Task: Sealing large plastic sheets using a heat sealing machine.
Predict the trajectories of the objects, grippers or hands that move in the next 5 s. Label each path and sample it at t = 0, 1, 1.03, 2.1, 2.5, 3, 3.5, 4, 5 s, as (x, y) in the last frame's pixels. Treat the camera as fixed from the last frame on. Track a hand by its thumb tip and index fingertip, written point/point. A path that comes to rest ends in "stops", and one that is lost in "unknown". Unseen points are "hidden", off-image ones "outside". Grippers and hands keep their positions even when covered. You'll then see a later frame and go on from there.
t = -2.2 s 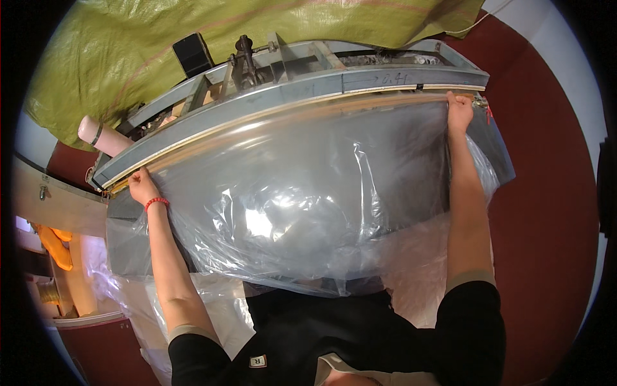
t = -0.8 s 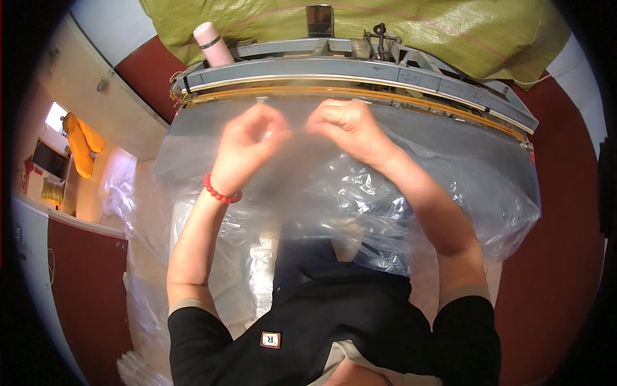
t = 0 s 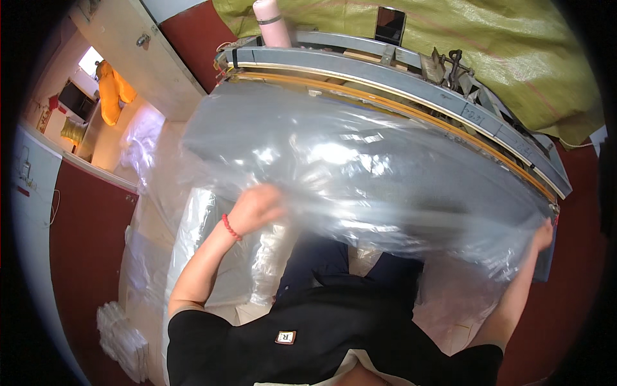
large clear plastic sheet: (362, 193) (366, 192) (367, 192) (446, 236) (404, 244) (388, 240) (363, 223) (348, 220) (359, 216)
left hand: (282, 196)/(280, 188) (230, 98)/(221, 92) (231, 98)/(222, 92) (477, 309)/(487, 301) (427, 294)/(471, 277) (173, 220)/(195, 157) (129, 160)/(139, 154) (246, 222)/(261, 204) (258, 140)/(262, 127)
right hand: (552, 224)/(551, 226) (555, 256)/(555, 260) (555, 259)/(555, 263) (553, 244)/(551, 247) stops

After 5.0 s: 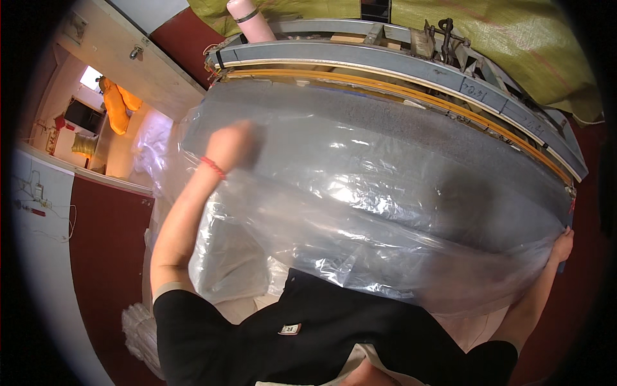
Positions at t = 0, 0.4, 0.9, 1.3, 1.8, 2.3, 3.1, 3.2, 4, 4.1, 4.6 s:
large clear plastic sheet: (357, 207) (359, 213) (362, 210) (380, 214) (419, 186) (407, 191) (365, 205) (389, 205) (388, 233) (383, 227) (379, 220)
left hand: (246, 140)/(249, 126) (279, 126)/(274, 126) (292, 120)/(285, 118) (298, 117)/(295, 115) (253, 71)/(255, 78) (252, 73)/(255, 74) (242, 147)/(235, 130) (268, 168)/(263, 144) (278, 233)/(282, 224) (232, 192)/(237, 183) (243, 154)/(242, 152)
right hand: (568, 227)/(568, 231) (570, 229)/(570, 231) (578, 247)/(574, 244) (578, 263)/(576, 260) (564, 175)/(561, 178) (571, 187)/(570, 186) (507, 161)/(509, 165) (541, 193)/(542, 196) (557, 221)/(558, 225) stops

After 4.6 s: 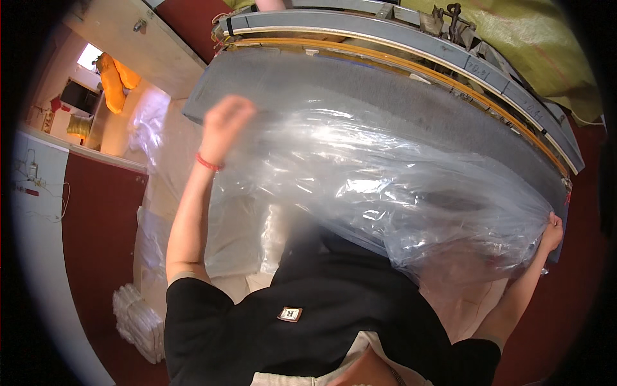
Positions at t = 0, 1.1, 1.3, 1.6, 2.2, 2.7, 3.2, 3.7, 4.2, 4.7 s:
large clear plastic sheet: (381, 188) (392, 196) (394, 191) (397, 185) (405, 183) (414, 164) (416, 161) (410, 173) (382, 193) (443, 209)
left hand: (247, 114)/(246, 112) (285, 125)/(282, 116) (295, 103)/(291, 101) (307, 96)/(300, 102) (312, 88)/(309, 87) (283, 40)/(282, 43) (277, 38)/(275, 47) (291, 67)/(288, 64) (343, 114)/(352, 114) (320, 227)/(325, 216)
right hand: (553, 211)/(554, 217) (554, 210)/(555, 215) (553, 210)/(554, 215) (553, 211)/(553, 216) (563, 224)/(562, 223) (551, 154)/(550, 158) (554, 154)/(551, 159) (564, 217)/(560, 221) (390, 95)/(391, 71) unknown

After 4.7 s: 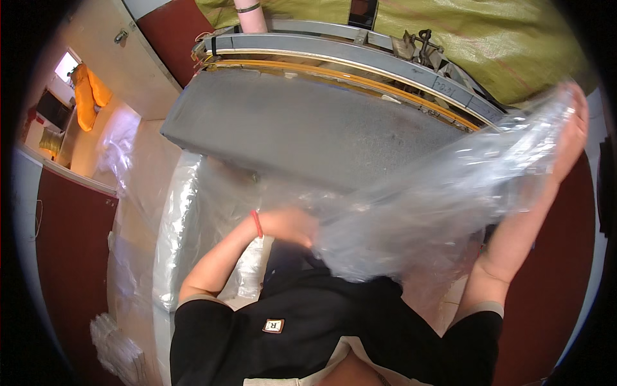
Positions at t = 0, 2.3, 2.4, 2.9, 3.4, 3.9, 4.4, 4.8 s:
large clear plastic sheet: (424, 207) (415, 225) (422, 219) (382, 197) (367, 188) (361, 193) (364, 194) (374, 195)
left hand: (307, 242)/(310, 232) (423, 251)/(426, 247) (439, 262)/(445, 250) (184, 140)/(195, 132) (214, 153)/(219, 135) (323, 142)/(325, 113) (317, 107)/(313, 101) (311, 95)/(308, 90)
right hand: (563, 92)/(561, 83) (530, 204)/(530, 210) (530, 204)/(530, 209) (531, 204)/(531, 208) (531, 205)/(531, 209) (531, 206)/(531, 210) (537, 216)/(535, 217) (549, 223)/(546, 220)

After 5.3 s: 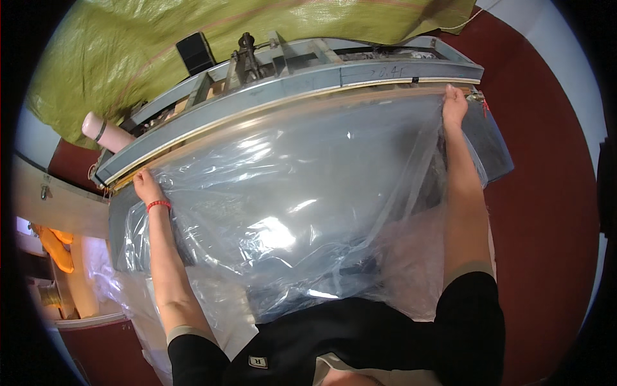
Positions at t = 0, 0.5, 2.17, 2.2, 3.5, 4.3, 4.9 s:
large clear plastic sheet: (304, 203) (303, 197) (310, 225) (310, 226) (301, 243) (327, 236) (330, 226)
left hand: (145, 168)/(148, 170) (140, 168)/(143, 169) (154, 171)/(149, 168) (143, 168)/(141, 171) (150, 220)/(156, 220) (208, 178)/(204, 180) (192, 172)/(191, 174)
right hand: (447, 88)/(446, 93) (462, 90)/(464, 92) (474, 131)/(478, 136) (474, 131)/(478, 136) (484, 136)/(488, 141) (511, 197)/(511, 203) (514, 151)/(512, 153)

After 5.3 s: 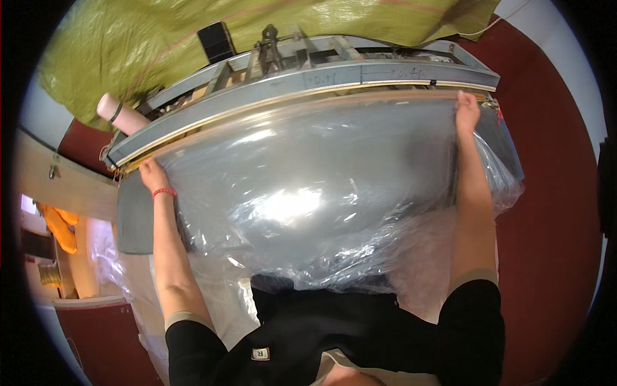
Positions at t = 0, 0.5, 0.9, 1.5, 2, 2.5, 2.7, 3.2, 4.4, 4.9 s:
large clear plastic sheet: (323, 203) (323, 191) (330, 197) (323, 238) (452, 280) (427, 253) stops
large clear plastic sheet: hidden hidden hidden (211, 309) (211, 309) (211, 309) (211, 309) (209, 307) (156, 343) (291, 277)
left hand: (151, 158)/(153, 162) (152, 152)/(152, 156) (130, 178)/(128, 179) (150, 263)/(147, 261) (155, 268)/(153, 265) (153, 286)/(151, 283) (158, 276)/(156, 272) (174, 286)/(167, 280) (173, 318)/(165, 316) (186, 279)/(181, 270)
right hand: (460, 94)/(460, 98) (473, 96)/(475, 96) (514, 165)/(515, 164) (442, 240)/(446, 230) (491, 194)/(496, 186) (528, 181)/(530, 173) (346, 281)/(335, 252) outside/(106, 359) (208, 326)/(183, 305) (550, 170)/(548, 163)

